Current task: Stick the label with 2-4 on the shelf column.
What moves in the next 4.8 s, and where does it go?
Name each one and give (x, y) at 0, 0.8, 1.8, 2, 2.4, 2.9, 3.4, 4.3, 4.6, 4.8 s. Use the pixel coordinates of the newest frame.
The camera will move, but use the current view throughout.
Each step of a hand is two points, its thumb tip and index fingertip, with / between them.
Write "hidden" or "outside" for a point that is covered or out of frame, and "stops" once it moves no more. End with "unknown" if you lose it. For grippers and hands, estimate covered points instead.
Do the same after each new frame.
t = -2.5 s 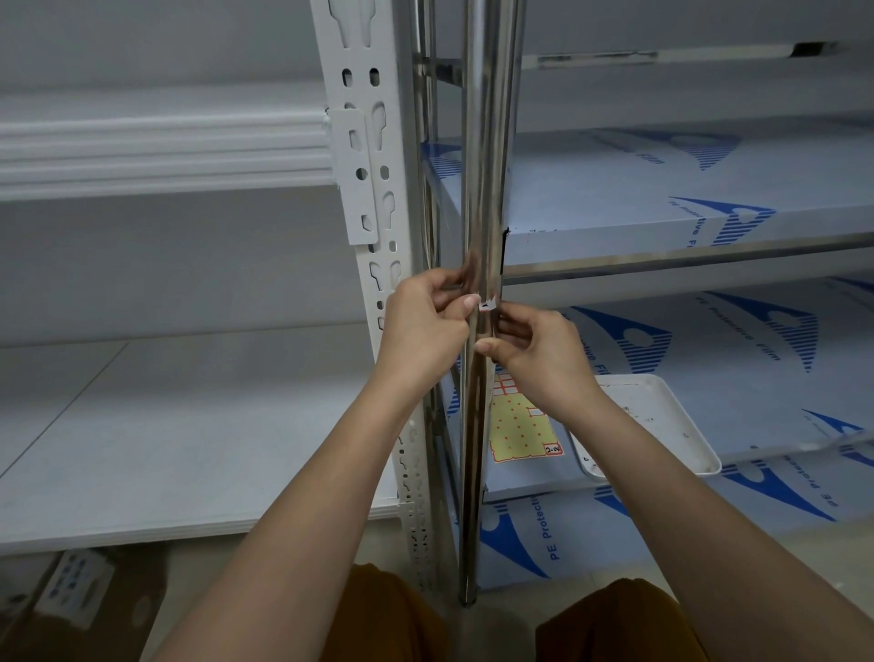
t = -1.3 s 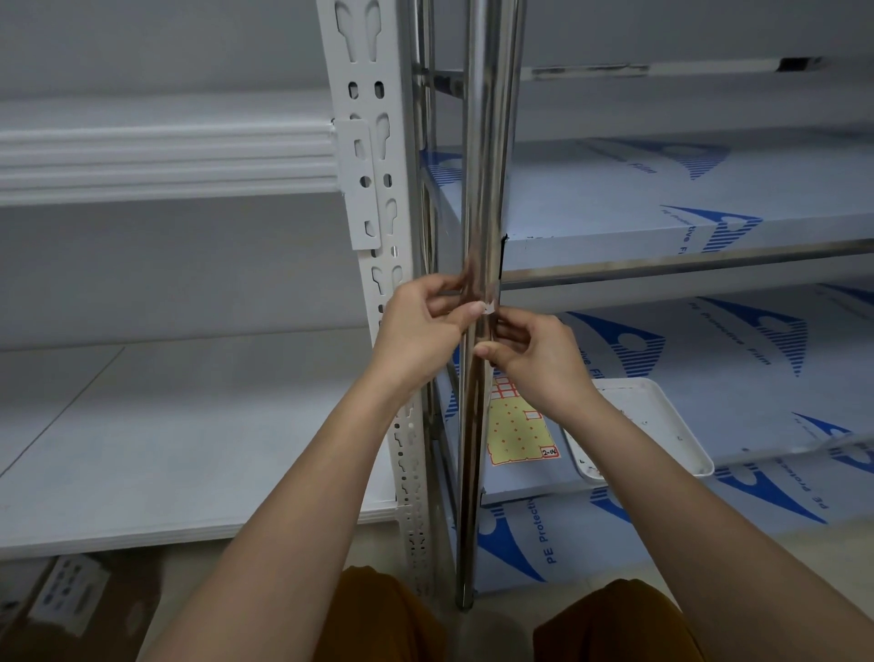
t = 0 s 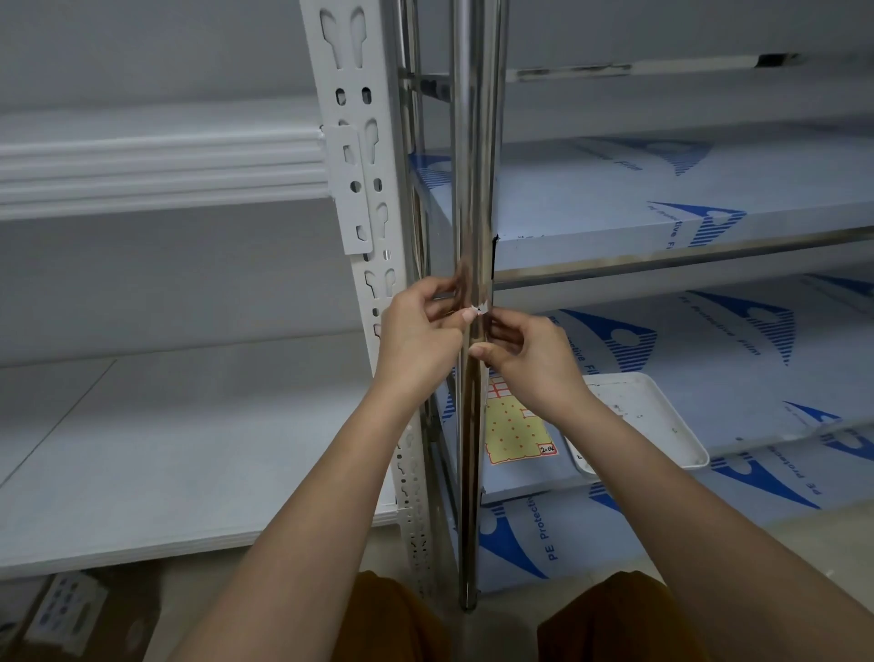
left hand: (472, 309)/(468, 279) (463, 308)/(461, 272) (475, 333)/(466, 292) (469, 333)/(466, 293) (459, 337)/(464, 297) (474, 337)/(466, 297) (473, 337)/(465, 298) (477, 341)/(463, 298) (481, 334)/(464, 294) (480, 336)/(446, 291)
right hand: (469, 346)/(468, 309) (509, 325)/(510, 311) (472, 310)/(482, 309) (471, 311)/(481, 310) (475, 311)/(482, 312) (484, 315)/(490, 316) (478, 315)/(485, 310) (494, 314)/(497, 313) (563, 311)/(533, 332) (559, 329)/(536, 358)

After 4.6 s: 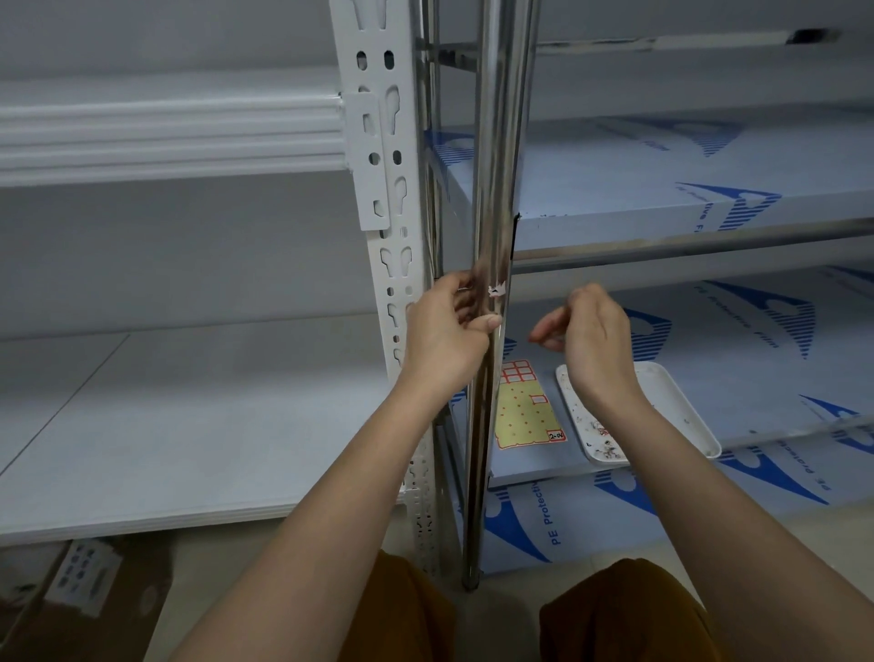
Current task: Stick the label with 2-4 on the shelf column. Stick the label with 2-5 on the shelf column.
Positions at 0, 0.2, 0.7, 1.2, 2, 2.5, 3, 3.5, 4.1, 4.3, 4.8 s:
left hand: (497, 317)/(480, 275) (497, 318)/(463, 271) (604, 374)/(609, 356) (634, 370)/(631, 356) (623, 380)/(618, 372) (611, 344)/(607, 320) (501, 320)/(501, 277) (479, 306)/(468, 263) (478, 299)/(478, 269) (480, 295)/(477, 271) (476, 291)/(473, 275)
right hand: (583, 295)/(550, 316) (577, 313)/(553, 343) (640, 353)/(627, 349) (664, 355)/(674, 371) (645, 402)/(639, 401) (647, 376)/(620, 369) (538, 324)/(534, 281) (482, 331)/(480, 289) (481, 332)/(475, 299) stops

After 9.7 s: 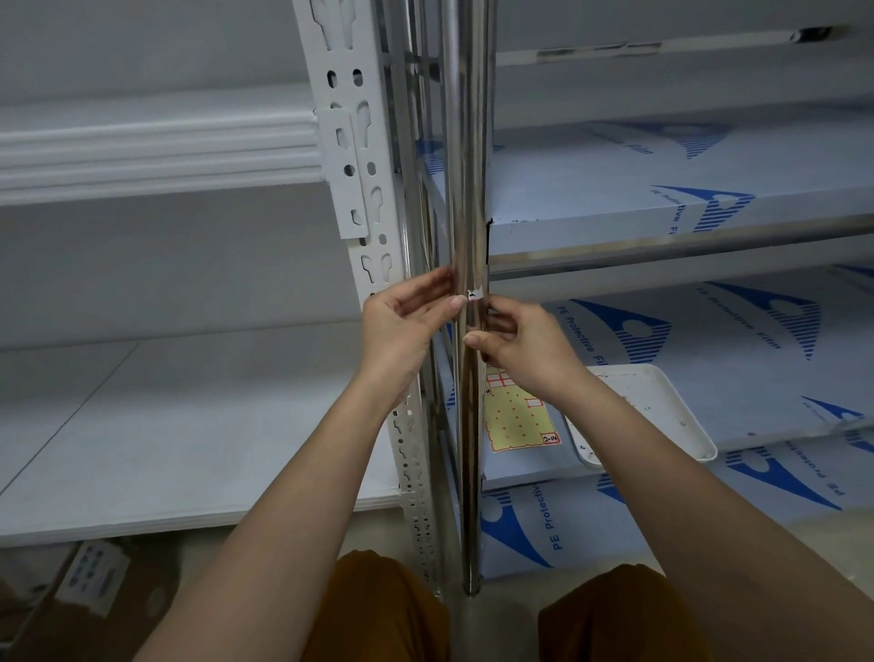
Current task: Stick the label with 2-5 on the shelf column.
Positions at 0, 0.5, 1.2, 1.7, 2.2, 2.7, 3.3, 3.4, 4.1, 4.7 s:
right hand: (464, 337)/(458, 304) (464, 336)/(460, 301) (464, 337)/(460, 306) (464, 336)/(459, 301) (486, 325)/(492, 297) (475, 298)/(483, 292) (465, 298)/(478, 297) (464, 300)/(477, 300) (465, 303)/(478, 303) (482, 302)/(488, 301)

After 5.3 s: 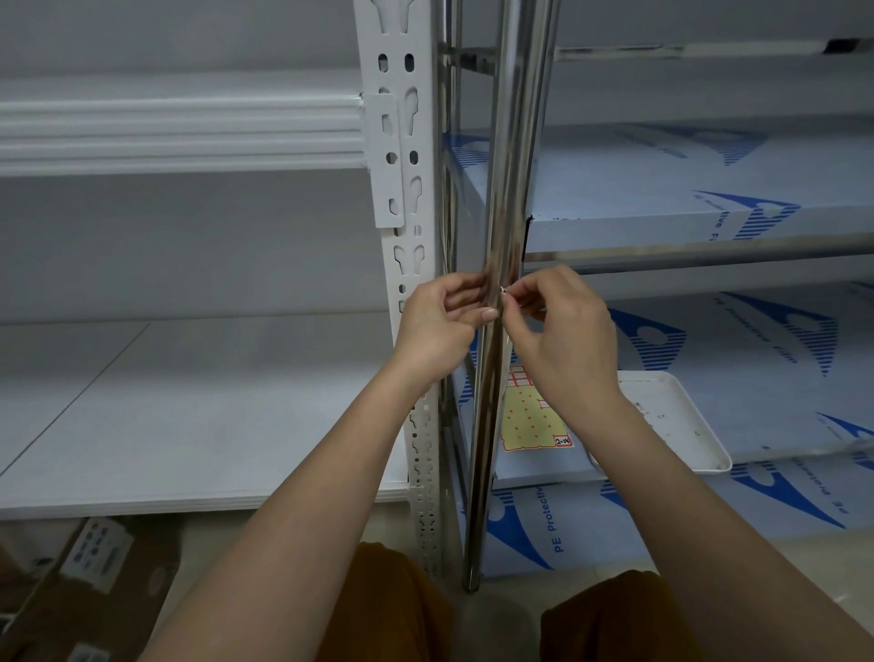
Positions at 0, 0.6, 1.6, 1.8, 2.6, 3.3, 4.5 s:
small white paper label: (505, 289) (504, 290) (510, 291) (510, 291) (513, 293) (516, 293) (595, 319)
left hand: (491, 316)/(485, 277) (488, 317)/(484, 278) (489, 316)/(485, 277) (489, 316)/(485, 277) (486, 317)/(485, 280) (488, 316)/(485, 280) (571, 332)/(583, 323)
right hand: (505, 294)/(512, 295) (501, 297)/(513, 299) (511, 300)/(510, 302) (512, 300)/(511, 303) (517, 299)/(514, 303) (520, 298)/(517, 306) (604, 326)/(602, 333)

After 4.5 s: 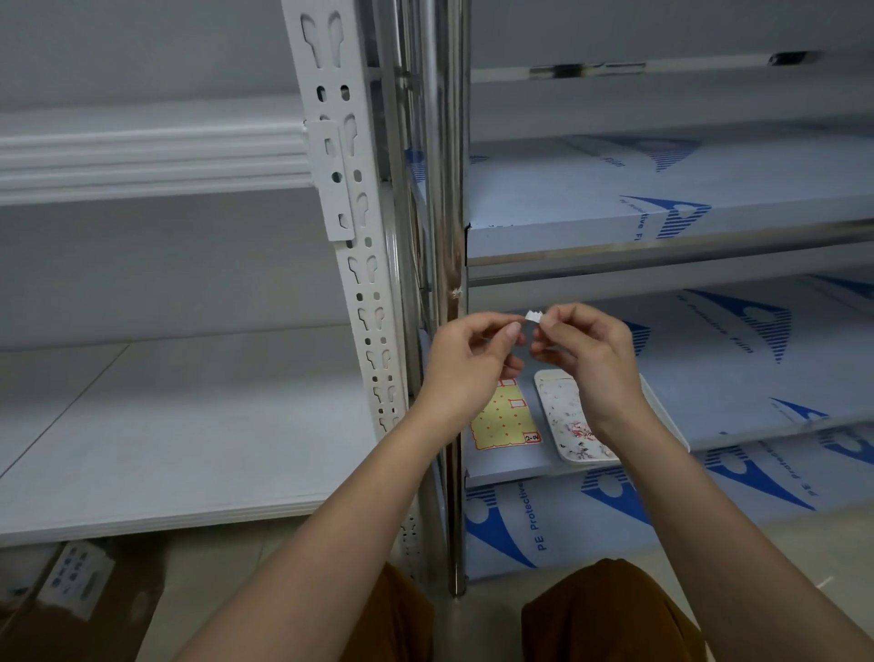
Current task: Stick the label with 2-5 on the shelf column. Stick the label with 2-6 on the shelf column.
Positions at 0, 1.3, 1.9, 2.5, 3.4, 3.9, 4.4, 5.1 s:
small white paper label: (534, 315) (546, 326) (537, 346) hidden hidden hidden hidden hidden
left hand: (511, 329)/(524, 320) (541, 329)/(541, 333) (537, 337)/(553, 353) (563, 337)/(585, 354) (564, 339)/(568, 357) (564, 352)/(565, 361) (531, 328)/(556, 320) (448, 299)/(431, 275)
right hand: (541, 322)/(537, 328) (542, 331)/(545, 323) (541, 353)/(534, 332) (571, 343)/(559, 333) (627, 354)/(617, 350) (642, 365)/(616, 357) (598, 327)/(590, 317) (493, 305)/(487, 280)

